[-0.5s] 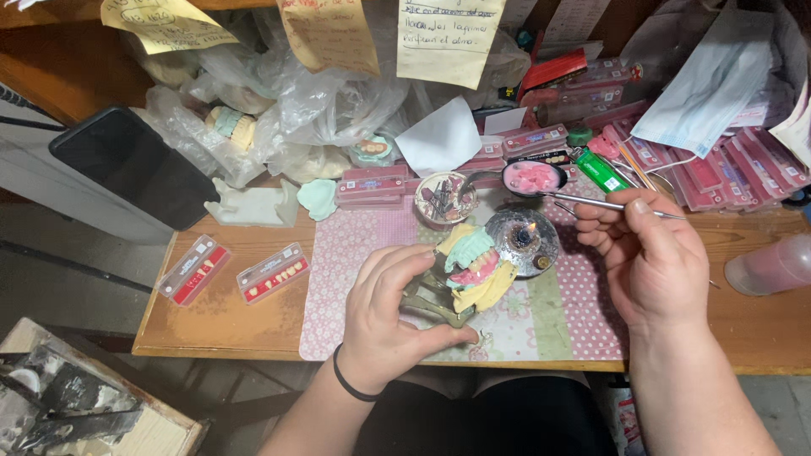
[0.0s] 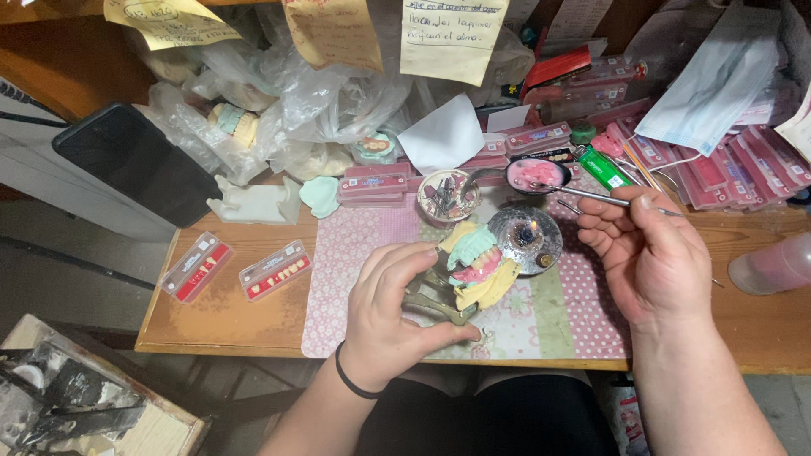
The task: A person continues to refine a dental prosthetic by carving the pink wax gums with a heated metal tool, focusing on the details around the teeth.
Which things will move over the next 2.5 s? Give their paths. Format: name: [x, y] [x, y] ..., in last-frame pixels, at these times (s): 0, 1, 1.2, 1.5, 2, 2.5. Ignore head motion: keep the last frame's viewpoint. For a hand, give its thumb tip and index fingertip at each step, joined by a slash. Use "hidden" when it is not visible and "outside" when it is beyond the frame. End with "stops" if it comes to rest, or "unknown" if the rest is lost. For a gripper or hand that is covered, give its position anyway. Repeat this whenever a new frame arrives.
metal wax carving tool: [608, 200] [618, 203] [611, 208] [625, 206] [618, 208] [610, 204]
right hand: [638, 198]/[617, 193] [641, 206]/[622, 197] [632, 210]/[615, 202] [647, 212]/[632, 201] [637, 211]/[621, 202] [637, 204]/[614, 199]

